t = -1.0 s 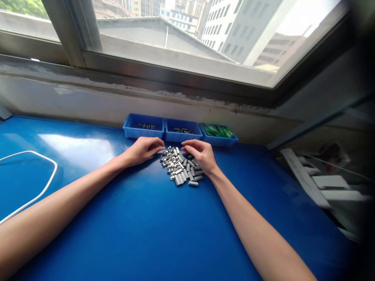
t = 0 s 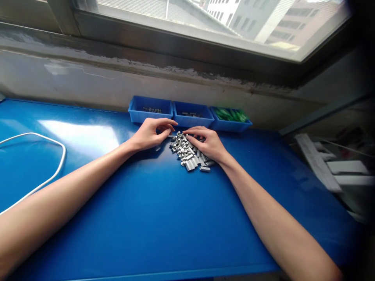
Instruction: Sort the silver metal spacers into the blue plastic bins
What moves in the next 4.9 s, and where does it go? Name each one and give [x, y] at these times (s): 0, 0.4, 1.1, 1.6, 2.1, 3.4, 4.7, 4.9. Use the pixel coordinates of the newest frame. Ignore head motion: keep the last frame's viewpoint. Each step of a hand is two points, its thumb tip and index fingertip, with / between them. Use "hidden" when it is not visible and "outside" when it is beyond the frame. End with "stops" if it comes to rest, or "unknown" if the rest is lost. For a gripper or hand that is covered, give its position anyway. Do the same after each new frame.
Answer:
small silver metal spacer: hidden hidden hidden [173, 133] [183, 134] stops
left hand: [171, 132]/[178, 126] [170, 133]/[176, 130] [171, 141]/[185, 139] [175, 136]/[174, 133] [176, 132]/[172, 131] [171, 135]/[177, 134] [169, 136]/[171, 133] [171, 134]/[174, 131]
right hand: [186, 136]/[182, 133] [186, 136]/[186, 132] [199, 119]/[201, 110] [197, 127]/[195, 125] [192, 132]/[188, 128] [187, 134]/[188, 133] [196, 126]/[194, 124] [196, 127]/[193, 125]

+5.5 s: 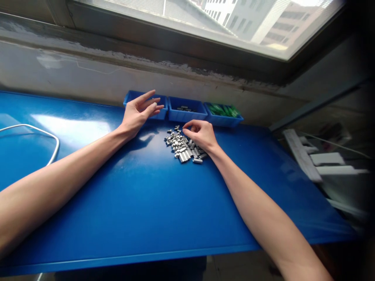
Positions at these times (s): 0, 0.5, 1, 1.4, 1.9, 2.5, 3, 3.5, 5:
left hand: [161, 103]/[158, 92] [167, 123]/[171, 121] [166, 124]/[170, 124] [168, 130]/[175, 127] [169, 132]/[173, 131] [169, 129]/[170, 130] [170, 127]/[169, 127] [165, 128]/[169, 128] [171, 130]/[171, 129]
right hand: [185, 130]/[183, 129] [185, 130]/[182, 128] [187, 129]/[183, 128] [189, 120]/[194, 119] [194, 115]/[193, 112] [193, 126]/[198, 130] [190, 130]/[191, 130] [192, 124]/[191, 124] [190, 120]/[189, 120]

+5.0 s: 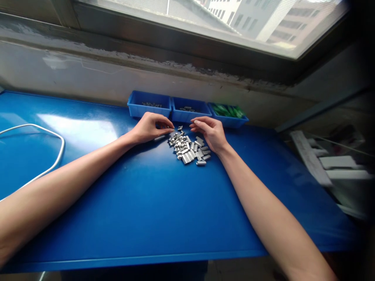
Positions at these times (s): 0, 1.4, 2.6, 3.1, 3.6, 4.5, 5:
small silver metal spacer: [180, 128] hidden [169, 112] hidden hidden hidden hidden
small silver metal spacer: hidden hidden hidden hidden hidden [173, 132] [171, 122]
left hand: [175, 131]/[174, 130] [172, 129]/[181, 124] [173, 113]/[166, 114] [154, 89]/[149, 97] [171, 129]/[182, 125] [172, 131]/[173, 131] [176, 118]/[173, 117]
right hand: [193, 121]/[192, 121] [188, 134]/[179, 126] [184, 133]/[182, 131] [184, 133]/[183, 131] [184, 133]/[183, 131] [183, 133]/[181, 133] [185, 132]/[179, 132]

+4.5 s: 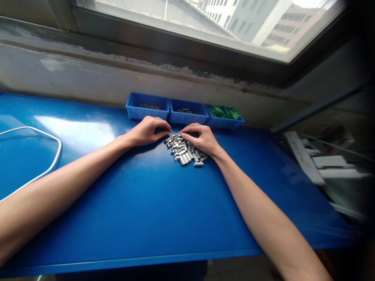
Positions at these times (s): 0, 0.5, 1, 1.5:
small silver metal spacer: [171, 133] [169, 123] [166, 117] hidden
left hand: [170, 132]/[171, 132] [173, 119]/[171, 118] [168, 115]/[169, 108] [171, 138]/[179, 137]

